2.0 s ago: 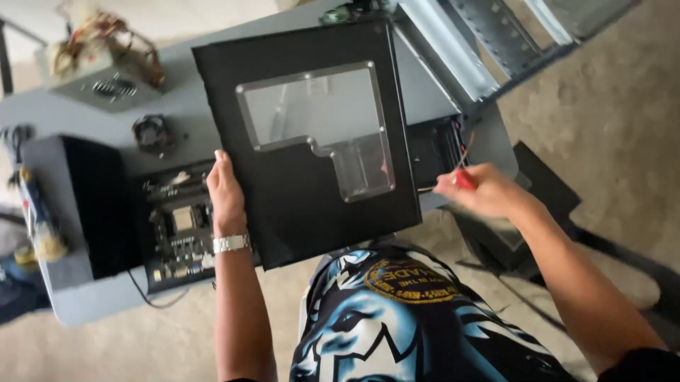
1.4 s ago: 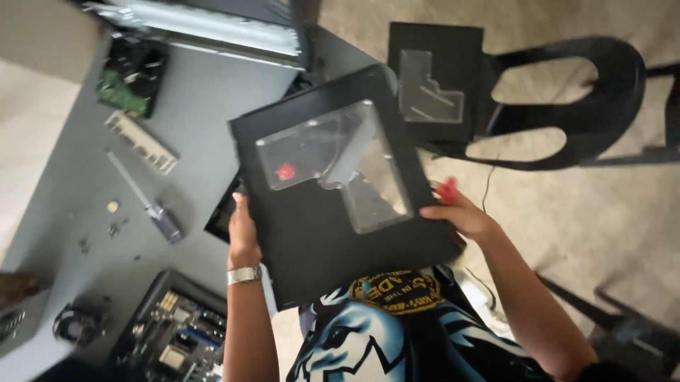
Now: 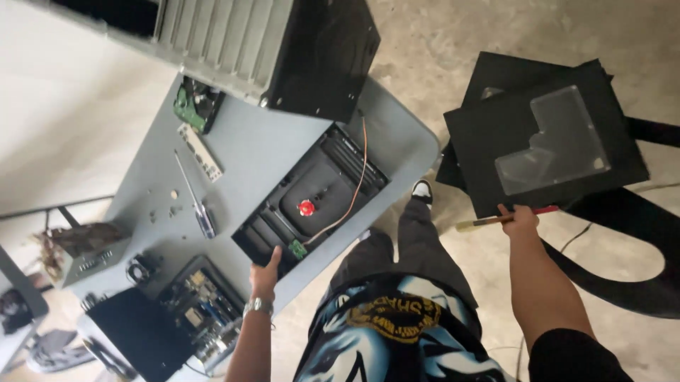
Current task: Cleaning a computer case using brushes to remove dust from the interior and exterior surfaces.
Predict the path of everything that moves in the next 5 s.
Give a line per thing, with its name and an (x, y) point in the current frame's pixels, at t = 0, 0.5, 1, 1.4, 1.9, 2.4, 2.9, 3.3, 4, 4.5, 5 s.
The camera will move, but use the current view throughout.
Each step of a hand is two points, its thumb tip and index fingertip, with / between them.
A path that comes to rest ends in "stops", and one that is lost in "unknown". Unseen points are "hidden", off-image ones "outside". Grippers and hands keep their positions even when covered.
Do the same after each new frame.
black side panel with clear window: (546, 140) (521, 145) (521, 145) (521, 145) (521, 145) (521, 145) (521, 145) (521, 145) (521, 145) hidden hidden
black front panel with red button: (310, 202) (312, 211) (402, 221) (532, 178) (520, 137) (480, 174) stops
open metal computer case: (234, 48) (234, 48) (234, 48) (234, 48) (234, 48) (234, 48) (258, 145) (260, 181) (285, 165) (303, 193) (301, 183)
paintbrush with red-tipped wooden handle: (504, 218) (434, 186) (513, 270) (506, 278) (478, 211) (444, 20) (372, 218) (273, 342) (451, 184) (390, 88) (307, 134)
left hand: (278, 249)/(259, 260) (291, 265)/(260, 259) (326, 228)/(314, 208) (403, 191)/(403, 174) (308, 260)/(308, 259) (307, 279)/(314, 280) (236, 279)/(244, 255) (116, 264)/(123, 239) (194, 283)/(200, 257) (185, 279)/(183, 253) (201, 268)/(206, 250)
right hand: (514, 206)/(523, 213) (411, 181)/(427, 162) (479, 241)/(499, 229) (521, 252)/(516, 251) (504, 196)/(491, 200) outside (319, 169)/(365, 145) (250, 346)/(273, 342) (402, 120)/(442, 130) (342, 59)/(362, 72) (276, 124)/(312, 106)

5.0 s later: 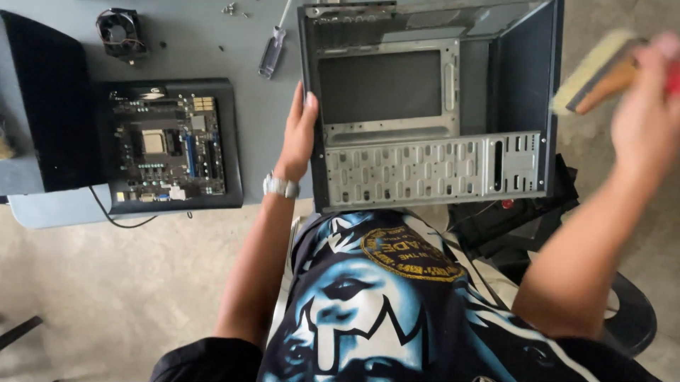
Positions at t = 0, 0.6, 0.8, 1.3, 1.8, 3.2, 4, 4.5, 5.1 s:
open metal computer case: (430, 106) (423, 107) (415, 112) (406, 112) (412, 113) (426, 121) (437, 121) (425, 124) (416, 121)
paintbrush with red-tipped wooden handle: (616, 76) (412, 174) (458, 161) (494, 150) (482, 165) (518, 170) (368, 214) (583, 200) (478, 158)
left hand: (312, 100)/(299, 85) (310, 113)/(300, 92) (308, 114)/(298, 93) (306, 116)/(296, 92) (314, 119)/(301, 90) (347, 130)/(322, 91) (325, 119)/(322, 94) (361, 142)/(361, 132) (357, 143)/(349, 152)
right hand: (658, 47)/(626, 60) (407, 167)/(408, 172) (437, 156)/(442, 161) (476, 143)/(478, 154) (475, 144)/(478, 157) (490, 176)/(498, 183) (361, 228)/(369, 230) (566, 181)/(574, 196) (464, 161)/(451, 169)

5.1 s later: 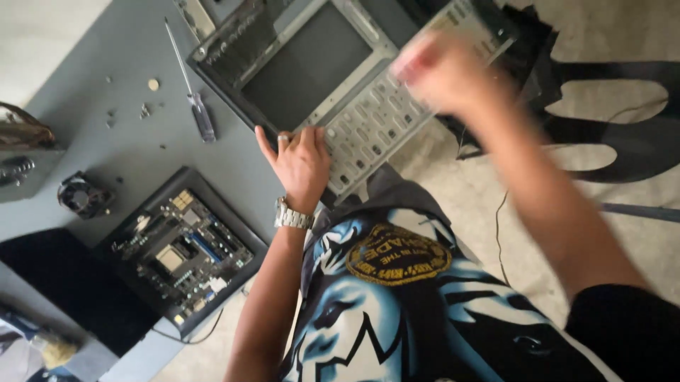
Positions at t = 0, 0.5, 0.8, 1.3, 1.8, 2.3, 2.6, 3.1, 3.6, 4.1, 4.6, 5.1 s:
open metal computer case: (351, 74) (333, 77) (335, 76) (346, 80) (333, 78) (334, 75) (336, 75) (334, 79) (343, 76) (341, 76) (341, 75) (354, 72)
paintbrush with red-tipped wooden handle: (423, 58) (468, 4) (457, 52) (413, 101) (473, 34) (477, 41) (474, 54) (473, 46) (427, 67) (417, 53) (413, 67) (385, 136)
left hand: (316, 131)/(316, 143) (315, 132)/(317, 142) (314, 133)/(318, 144) (315, 132)/(316, 140) (313, 135)/(315, 145) (314, 135)/(316, 143) (314, 134)/(314, 144) (314, 135)/(315, 143) (269, 140)/(241, 131) (262, 141)/(241, 131) (265, 144)/(243, 133) (221, 46)/(207, 57)
right hand: (414, 71)/(409, 87) (425, 35)/(416, 38) (458, 27)/(453, 25) (394, 96)/(399, 97) (463, 43)/(461, 15) (464, 54)/(455, 36) (457, 68)/(454, 45) (459, 62)/(461, 46) (410, 86)/(414, 86) (412, 78)/(418, 84) (401, 81)/(411, 85) (376, 149)/(375, 133)

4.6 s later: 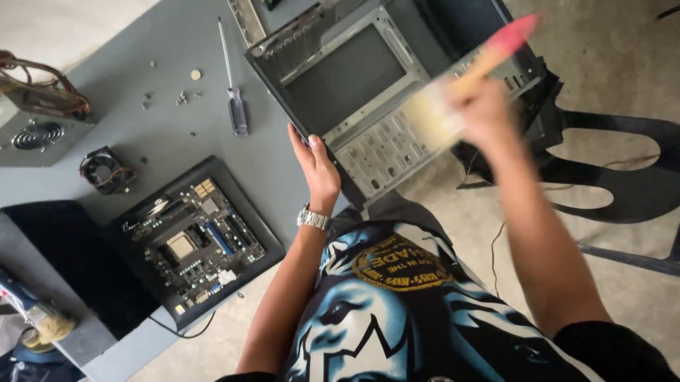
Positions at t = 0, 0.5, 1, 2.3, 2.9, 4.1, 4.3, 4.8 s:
open metal computer case: (393, 85) (399, 85) (404, 81) (394, 89) (376, 96) (373, 98) (374, 98) (380, 90)
paintbrush with red-tipped wooden handle: (463, 85) (428, 145) (489, 102) (499, 115) (374, 157) (401, 153) (379, 159) (491, 96)
left hand: (312, 138)/(289, 126) (283, 44)/(266, 52) (305, 45)/(278, 39) (406, 147)/(352, 83) (365, 111)/(333, 54) (366, 112)/(330, 55) (364, 113)/(329, 56) (369, 121)/(331, 60)
right hand: (451, 96)/(457, 102) (418, 155)/(417, 141) (485, 113)/(492, 104) (484, 112)/(493, 93) (360, 169)/(357, 165) (374, 156)/(375, 151) (368, 161)/(369, 155) (471, 88)/(478, 91)

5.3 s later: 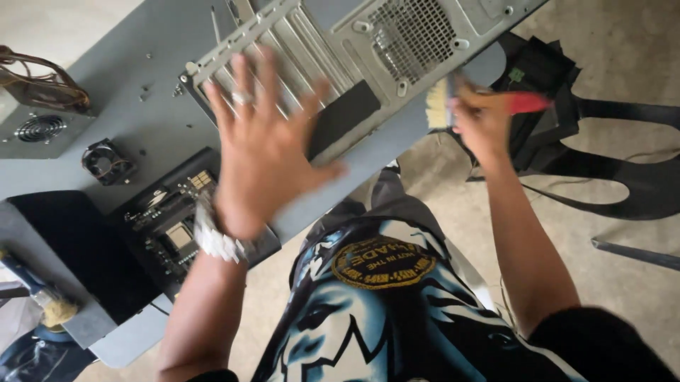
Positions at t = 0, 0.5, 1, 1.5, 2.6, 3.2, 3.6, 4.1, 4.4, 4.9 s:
open metal computer case: (356, 69) (373, 102) (425, 141) (400, 136) (361, 95) (363, 101) (353, 115) (358, 99) (361, 100) (368, 107)
paintbrush with red-tipped wooden handle: (478, 103) (571, 112) (394, 120) (361, 118) (312, 196) (351, 234) (396, 193) (495, 125) (514, 92) outside
left hand: (357, 185)/(330, 73) (274, 111)/(277, 57) (336, 91)/(342, 60) (232, 97)/(259, 75) (205, 91)/(218, 77) (209, 91)/(215, 75) (306, 118)/(287, 113) (349, 159)/(322, 160) (355, 164)/(329, 168) (381, 154)/(352, 135)
right hand: (455, 102)/(461, 81) (543, 120)/(573, 109) (367, 133)/(361, 120) (335, 120)/(335, 121) (301, 201)/(307, 202) (358, 232)/(339, 235) (387, 190)/(373, 186) (479, 122)/(480, 126) (507, 98)/(510, 101) outside

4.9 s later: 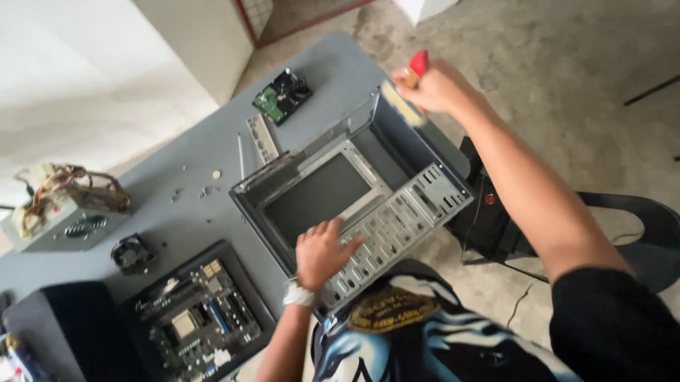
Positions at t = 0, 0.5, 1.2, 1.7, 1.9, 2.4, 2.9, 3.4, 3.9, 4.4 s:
open metal computer case: (353, 202) (351, 194) (358, 193) (353, 191) (359, 189) (357, 184) (370, 180) (365, 188) (361, 188) (367, 189)
paintbrush with red-tipped wooden handle: (409, 85) (440, 149) (341, 95) (304, 139) (434, 47) (520, 164) (580, 89) (442, 62) (459, 107) (458, 92)
left hand: (365, 239)/(342, 224) (379, 217)/(351, 233) (371, 213)/(352, 235) (371, 215)/(351, 235) (378, 214)/(355, 220) (378, 251)/(400, 208) (351, 149)/(348, 151) (377, 123)/(350, 136) (371, 121)/(346, 130) (373, 122)/(347, 144)
right hand: (401, 88)/(395, 86) (433, 156)/(446, 158) (338, 96)/(343, 96) (303, 136)/(296, 137) (424, 56)/(424, 46) (515, 150)/(517, 144) (599, 82)/(583, 81) (425, 56)/(413, 52) (442, 118)/(446, 126) (436, 99)/(430, 104)

